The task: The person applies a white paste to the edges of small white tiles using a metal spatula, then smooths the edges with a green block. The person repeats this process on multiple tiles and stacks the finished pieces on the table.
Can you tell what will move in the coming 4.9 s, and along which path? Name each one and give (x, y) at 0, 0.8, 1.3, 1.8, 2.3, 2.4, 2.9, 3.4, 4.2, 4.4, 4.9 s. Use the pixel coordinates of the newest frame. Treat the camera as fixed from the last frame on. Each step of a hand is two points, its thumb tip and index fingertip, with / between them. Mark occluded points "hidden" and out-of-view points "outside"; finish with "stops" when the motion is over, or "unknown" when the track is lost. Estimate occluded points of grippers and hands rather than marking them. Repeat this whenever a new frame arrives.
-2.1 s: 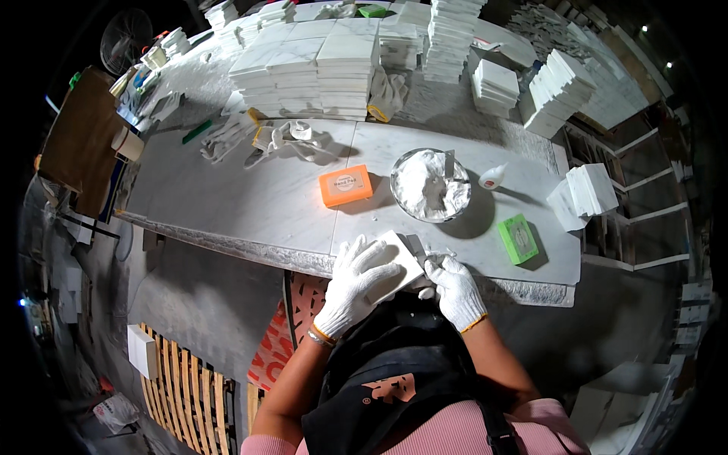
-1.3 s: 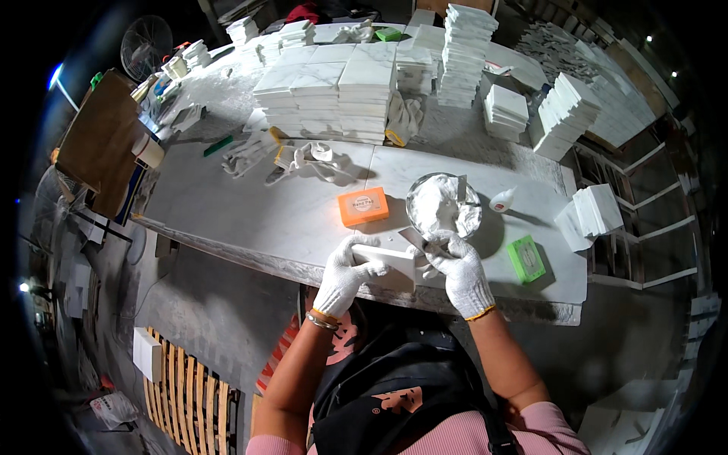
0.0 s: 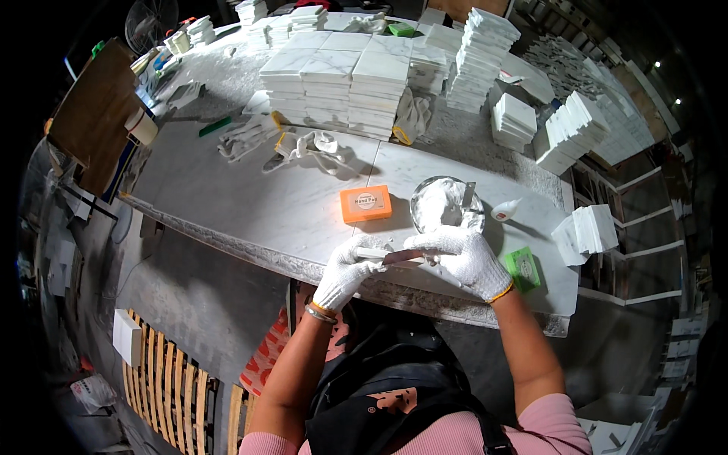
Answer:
white square tile: (381, 257) (383, 254) (391, 254) (387, 255) (395, 255) (395, 255) (392, 254) (390, 250) (381, 320) (388, 331) (394, 343)
flat metal spatula blade: (403, 256) (405, 258) (407, 247) (399, 255) (416, 245) (416, 245) (408, 244) (443, 241) (439, 286) (425, 289) (413, 322)
left hand: (381, 266)/(383, 251) (388, 262)/(384, 251) (386, 261)/(385, 249) (387, 261)/(385, 249) (389, 262)/(386, 249) (389, 262)/(386, 248) (389, 262)/(386, 248) (378, 246)/(380, 239) (354, 302)/(363, 294) (357, 315)/(367, 305) (369, 324)/(388, 314)
right hand: (429, 256)/(416, 239) (431, 259)/(415, 242) (436, 257)/(422, 241) (429, 261)/(417, 246) (440, 261)/(432, 243) (436, 261)/(430, 245) (424, 264)/(422, 246) (448, 272)/(450, 242) (449, 304)/(446, 288) (439, 310)/(436, 286) (426, 341)/(421, 322)

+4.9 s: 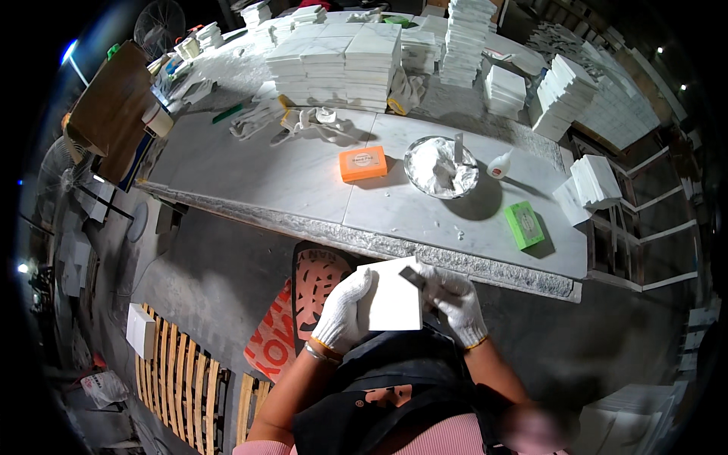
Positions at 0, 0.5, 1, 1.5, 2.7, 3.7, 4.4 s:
flat metal spatula blade: (414, 278) (447, 257) (479, 244) (466, 187) (462, 194) stops
left hand: (365, 272)/(387, 267) (363, 269)/(378, 264) (375, 283)/(377, 271) (376, 287)/(380, 272) (359, 274)/(382, 274) (356, 270)/(383, 273) (353, 267)/(380, 269)
right hand: (428, 296)/(421, 277) (463, 278)/(460, 254) (502, 261)/(499, 233) (481, 193)/(477, 176) (420, 259)/(412, 256) (436, 269)/(421, 264) (425, 285)/(423, 273)

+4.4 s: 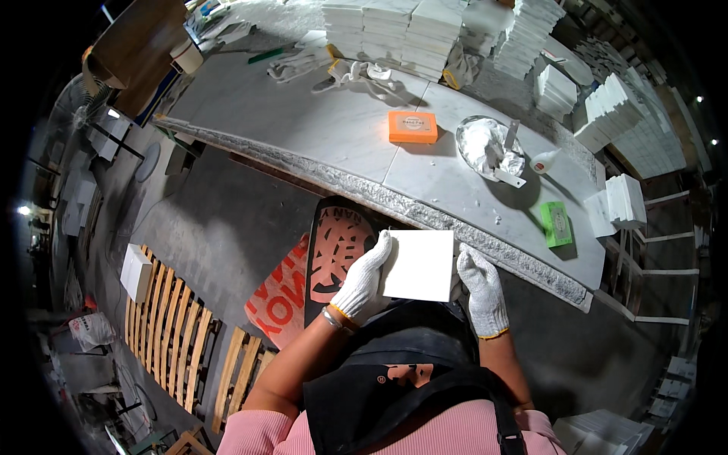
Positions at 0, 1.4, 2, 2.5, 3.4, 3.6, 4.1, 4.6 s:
white square tile: (417, 265) (423, 243) (625, 138) (639, 88) (624, 89) (632, 95) stops
green sanding block: (555, 224) (555, 224) (555, 224) (555, 224) (555, 224) (555, 224) (555, 224) (567, 176)
left hand: (386, 230)/(412, 238) (399, 253)/(416, 253) (402, 168)/(403, 149) (404, 176)/(406, 156) (399, 180)/(396, 160) (401, 177)/(401, 157) (404, 171)/(404, 152) (402, 170)/(403, 152)
right hand: (456, 262)/(452, 249) (415, 282)/(457, 212) (602, 153)/(637, 131) (628, 99)/(645, 100) (618, 92)/(629, 100) (634, 90)/(645, 96) (554, 211)/(571, 190) (555, 183)/(570, 167)

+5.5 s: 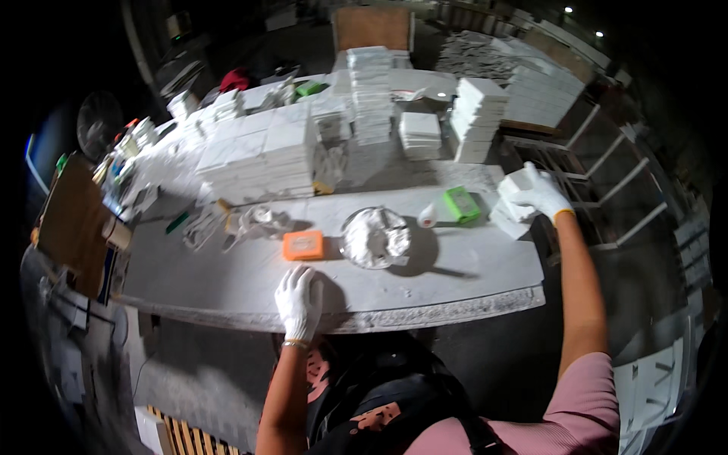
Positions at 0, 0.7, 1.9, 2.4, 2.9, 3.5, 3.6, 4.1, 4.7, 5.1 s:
plain white marble tile: hidden hidden hidden hidden hidden hidden hidden hidden (389, 272) (372, 283)
brown-veined marble tile: (522, 185) (522, 185) (522, 185) (522, 185) (522, 185) (533, 178) (485, 224) (379, 269) (431, 257) (459, 259)
left hand: (316, 286)/(312, 273) (325, 263)/(316, 249) (352, 257)/(341, 239) (502, 306)/(496, 269) (447, 322)/(447, 301) (337, 327)/(335, 312) (351, 326)/(346, 308) (347, 329)/(330, 307) (395, 300)/(374, 261) (364, 310)/(367, 265)
right hand: (512, 200)/(529, 162) (522, 202)/(531, 160) (524, 207)/(535, 164) (519, 202)/(534, 164) (517, 204)/(527, 162) (525, 199)/(530, 152) (481, 254)/(485, 192) (372, 283)/(392, 238) (421, 270)/(448, 230) (441, 274)/(470, 242)

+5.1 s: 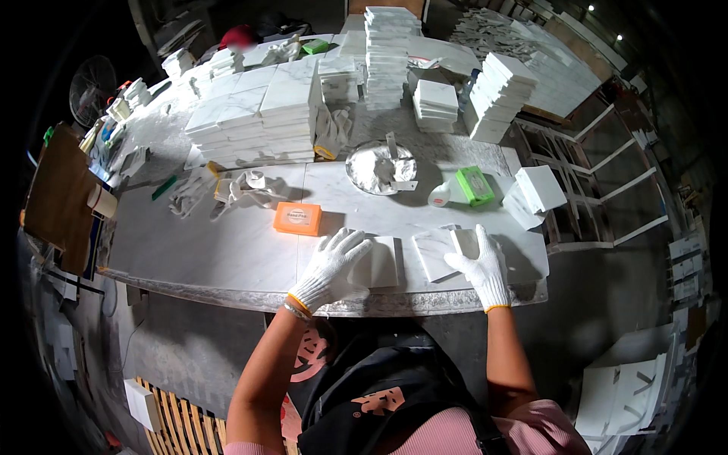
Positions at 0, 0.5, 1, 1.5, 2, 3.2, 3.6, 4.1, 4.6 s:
plain white marble tile: (373, 262) (353, 263) (347, 262) (328, 253) stops
grey-veined marble tile: (437, 253) (384, 253) stops
brown-veined marble tile: (468, 245) (416, 253) (453, 254) (427, 260) (423, 261) (423, 255) stops
left hand: (362, 290)/(369, 242) (355, 286)/(353, 240) (351, 293)/(343, 250) (326, 286)/(330, 249) (314, 286)/(308, 251) (310, 282)/(306, 252) (309, 284)/(306, 253) (306, 279)/(304, 252) (305, 290)/(305, 266)
right hand: (447, 258)/(478, 226) (399, 276)/(416, 232) (446, 254)/(465, 231) (452, 273)/(451, 243) (431, 292)/(428, 239) (446, 269)/(454, 242) (442, 271)/(454, 243) (323, 298)/(334, 250) (420, 278)/(437, 244)

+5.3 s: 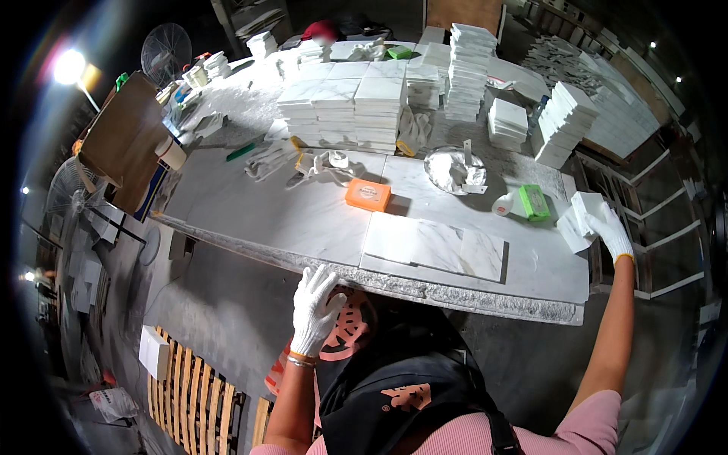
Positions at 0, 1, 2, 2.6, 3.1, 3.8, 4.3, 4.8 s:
white square tile: (590, 210) (537, 272) (522, 266) (517, 273) (537, 258) (539, 248) (530, 270) (522, 269)
left hand: (339, 297)/(336, 276) (380, 239)/(373, 215) (369, 242)/(364, 218) stops
right hand: (588, 217)/(598, 203) (537, 300)/(544, 250) (565, 244)/(575, 214) (504, 301)/(510, 249) (544, 242)/(542, 237) (544, 250)/(544, 228) (530, 293)/(530, 274) (528, 291)/(540, 269)

